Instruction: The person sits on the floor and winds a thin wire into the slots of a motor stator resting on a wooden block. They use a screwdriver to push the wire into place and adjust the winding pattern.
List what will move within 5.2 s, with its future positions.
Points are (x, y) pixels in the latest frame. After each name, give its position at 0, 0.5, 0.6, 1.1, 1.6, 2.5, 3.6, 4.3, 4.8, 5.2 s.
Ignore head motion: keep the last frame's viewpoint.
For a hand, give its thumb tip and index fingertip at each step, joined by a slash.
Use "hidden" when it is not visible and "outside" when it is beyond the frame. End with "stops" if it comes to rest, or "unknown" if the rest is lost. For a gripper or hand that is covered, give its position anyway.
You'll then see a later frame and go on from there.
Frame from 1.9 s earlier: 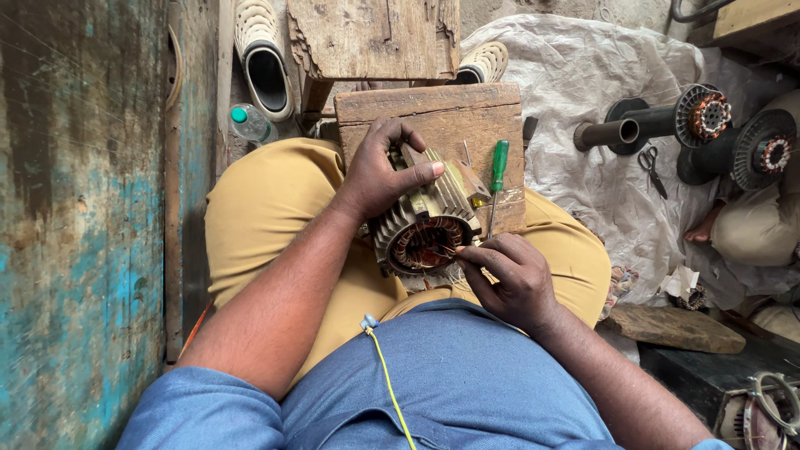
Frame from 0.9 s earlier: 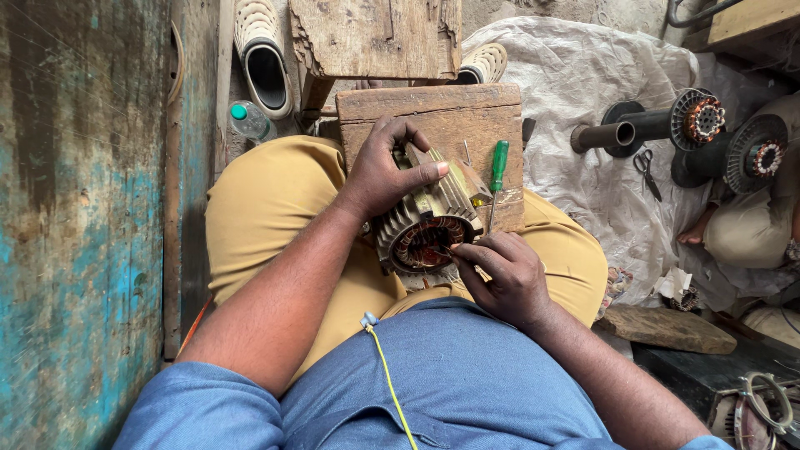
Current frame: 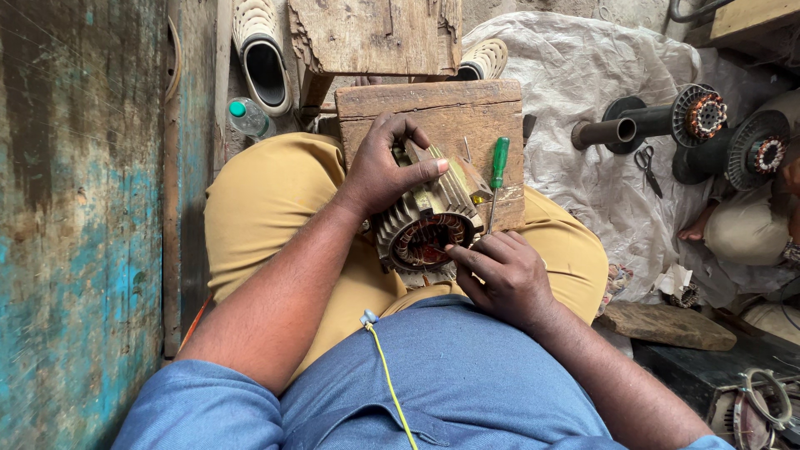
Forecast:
right hand: (460, 268)/(451, 248) (455, 269)/(443, 245) (456, 268)/(446, 247) (453, 267)/(446, 249) (446, 254)/(454, 252) (443, 255)/(449, 252) (442, 253)/(438, 247) (440, 253)/(438, 248) (430, 254)/(441, 248) (436, 257)/(439, 253)

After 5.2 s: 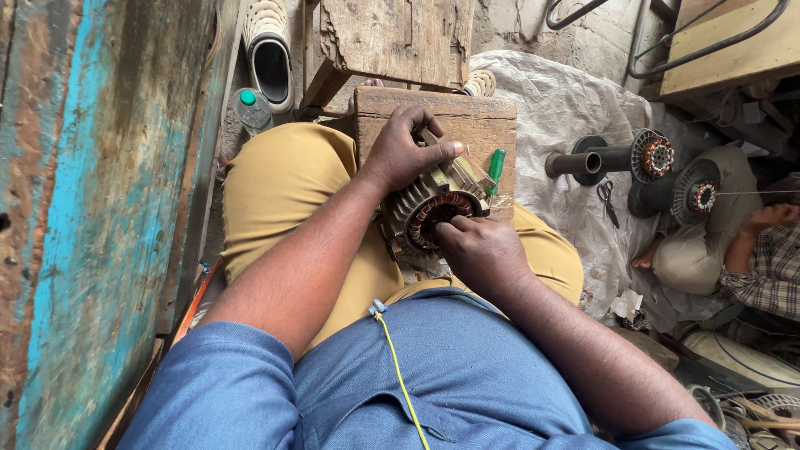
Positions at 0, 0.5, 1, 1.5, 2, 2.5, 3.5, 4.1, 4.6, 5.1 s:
finned motor stator with copper windings: (434, 200) (429, 197) (428, 196) (423, 178) (424, 168) (426, 166) (426, 163) (428, 154) (429, 156) (429, 166)
thin wire with white lacing thread: hidden hidden hidden (475, 267) (489, 253) (477, 228) (471, 219) (468, 223) (456, 203) (445, 234)
left hand: (460, 153)/(432, 139) (448, 133)/(428, 128) (443, 126)/(423, 123) (424, 105)/(413, 113) (424, 99)/(415, 113) (424, 85)/(418, 92) (422, 81)/(418, 92) (447, 130)/(452, 111) (429, 171)/(433, 168) (427, 177)/(429, 177)
right hand: (446, 244)/(450, 240) (442, 229)/(443, 226) (443, 225)/(434, 217) (445, 201)/(428, 190) (441, 180)/(433, 175) (434, 180)/(423, 170) (451, 179)/(432, 161) (466, 188)/(454, 180) (461, 204)/(463, 192) (439, 234)/(459, 228)

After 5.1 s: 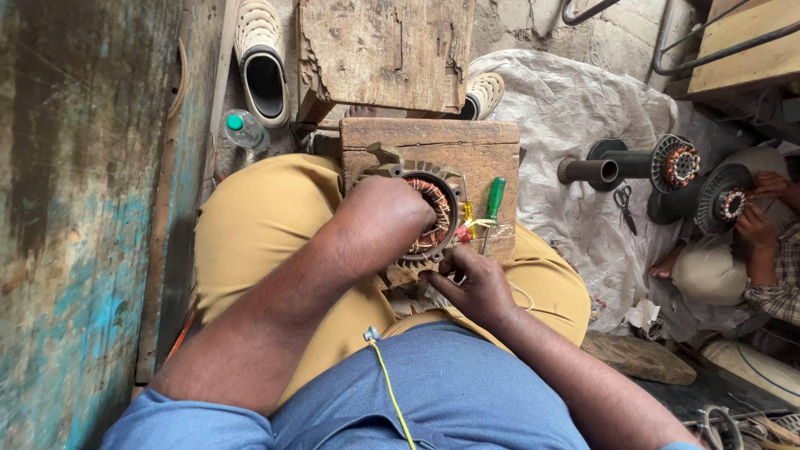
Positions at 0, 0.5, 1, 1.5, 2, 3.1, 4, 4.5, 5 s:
thin wire with white lacing thread: (431, 285) (474, 319) (486, 369) (494, 414) (494, 426) (495, 441) (490, 416) (490, 416) (488, 405)
left hand: (409, 229)/(412, 228) (475, 284)/(472, 273) (495, 338)/(489, 324) (494, 385)/(485, 365) (503, 377)/(494, 362) (502, 361)/(492, 351) (479, 376)/(483, 362) (479, 361)/(482, 347) (467, 338)/(469, 320)
right hand: (427, 280)/(448, 273) (491, 292)/(497, 289) (525, 346)/(535, 351) (521, 408)/(532, 413) (525, 414)/(534, 422) outside (503, 428)/(510, 415) (510, 415)/(520, 402) (518, 387)/(526, 378)

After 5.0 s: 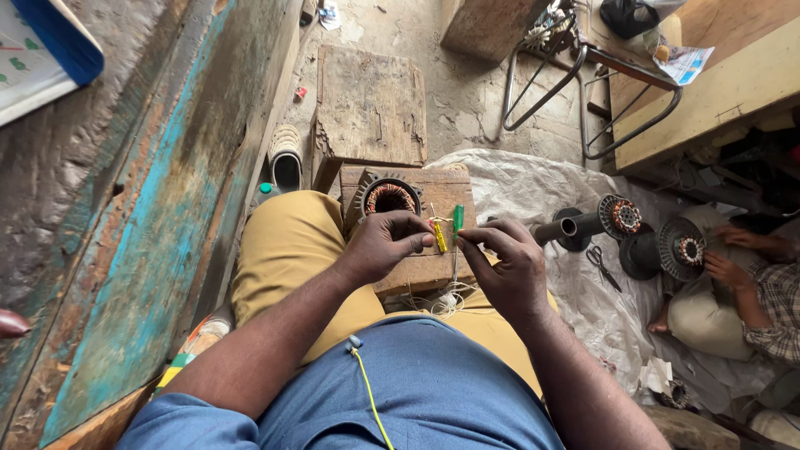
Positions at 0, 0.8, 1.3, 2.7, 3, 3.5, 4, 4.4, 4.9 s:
finned motor stator with copper windings: (386, 205) (386, 205) (389, 216) (401, 206) stops
thin wire with white lacing thread: (451, 281) (451, 273) (462, 270) (435, 239) (438, 240) (435, 242) (433, 237) stops
left hand: (429, 241)/(430, 234) (404, 206)/(400, 197) (389, 170)/(385, 176) (405, 199)/(388, 191) (402, 204)/(388, 196) (403, 209)/(399, 198) (397, 199)/(388, 195) stops
right hand: (460, 244)/(462, 233) (451, 232)/(450, 223) (484, 229)/(484, 222) (445, 236)/(444, 225) (449, 234)/(450, 224) (441, 245)/(441, 233) (443, 237)/(446, 229) (435, 238)/(439, 231) (432, 243)/(434, 235)

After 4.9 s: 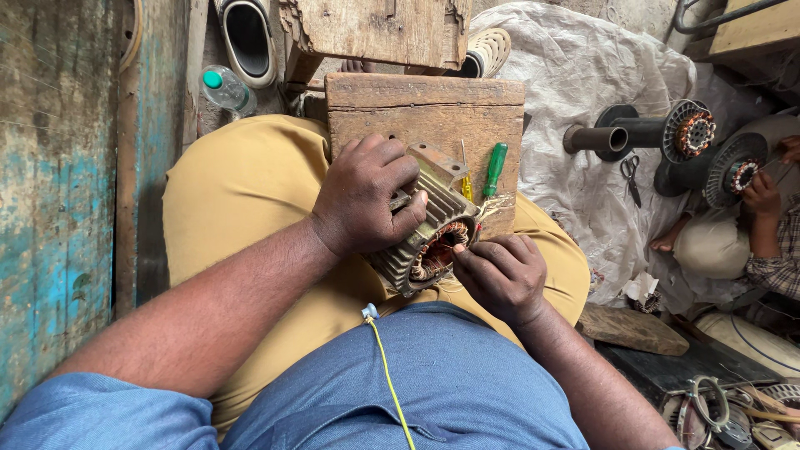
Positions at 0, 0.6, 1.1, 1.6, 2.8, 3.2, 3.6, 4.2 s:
finned motor stator with copper windings: (422, 228) (420, 229) (420, 233) (414, 234) (392, 185) (380, 183) (379, 203) (367, 169)
thin wire with white lacing thread: (449, 251) (445, 258) hidden hidden (471, 280) (465, 282) (465, 287) (466, 280)
left hand: (421, 198)/(402, 184) (423, 200)/(403, 188) (426, 202)/(408, 187) (425, 204)/(408, 188) (393, 112)/(387, 118) (366, 90)/(349, 90) (385, 160)/(378, 144) (383, 210)/(385, 114)
right hand: (453, 257)/(459, 252) (455, 271)/(451, 260) (454, 271)/(445, 252) (443, 273)/(431, 256) (416, 203)/(411, 201) (399, 197)/(405, 195) (400, 198)/(419, 195) (407, 201)/(413, 186)

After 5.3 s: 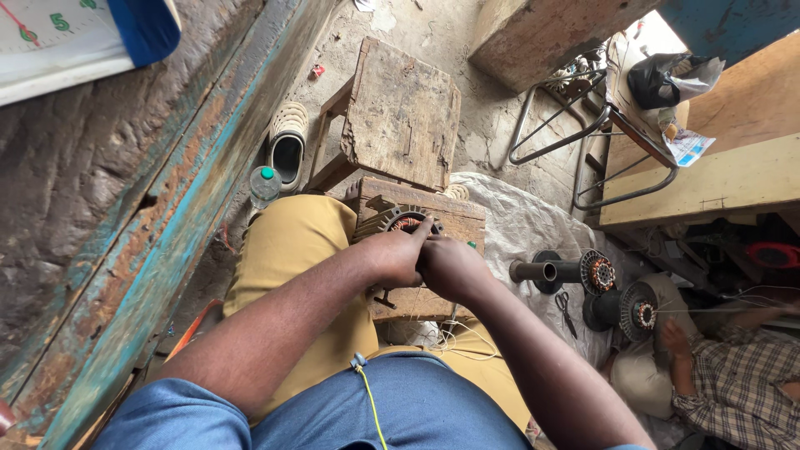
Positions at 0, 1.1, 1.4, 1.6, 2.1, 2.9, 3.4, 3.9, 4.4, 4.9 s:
finned motor stator with copper windings: (395, 235) (410, 245) (408, 247) (405, 247) (407, 253) (413, 251) (413, 246) stops
thin wire with white lacing thread: (458, 333) hidden hidden (414, 307) (411, 309) (422, 294) (404, 288) (407, 285) (419, 285) (450, 280)
left hand: (416, 280)/(427, 213) (403, 252)/(400, 254) (398, 251)/(397, 251) (394, 250)/(391, 249) (399, 263)/(396, 257) (394, 256)/(392, 256) (402, 256)/(395, 256) (413, 255)/(408, 249) (405, 263)/(406, 257) (411, 257)/(419, 254)
right hand: (421, 267)/(423, 260) (423, 325)/(427, 278) (418, 351)/(414, 300) (416, 377)/(403, 336) (426, 363)/(407, 339) (424, 314)/(415, 308) (413, 319)/(398, 306) (418, 318)/(399, 307) (428, 317)/(415, 302) (472, 266)/(467, 261)

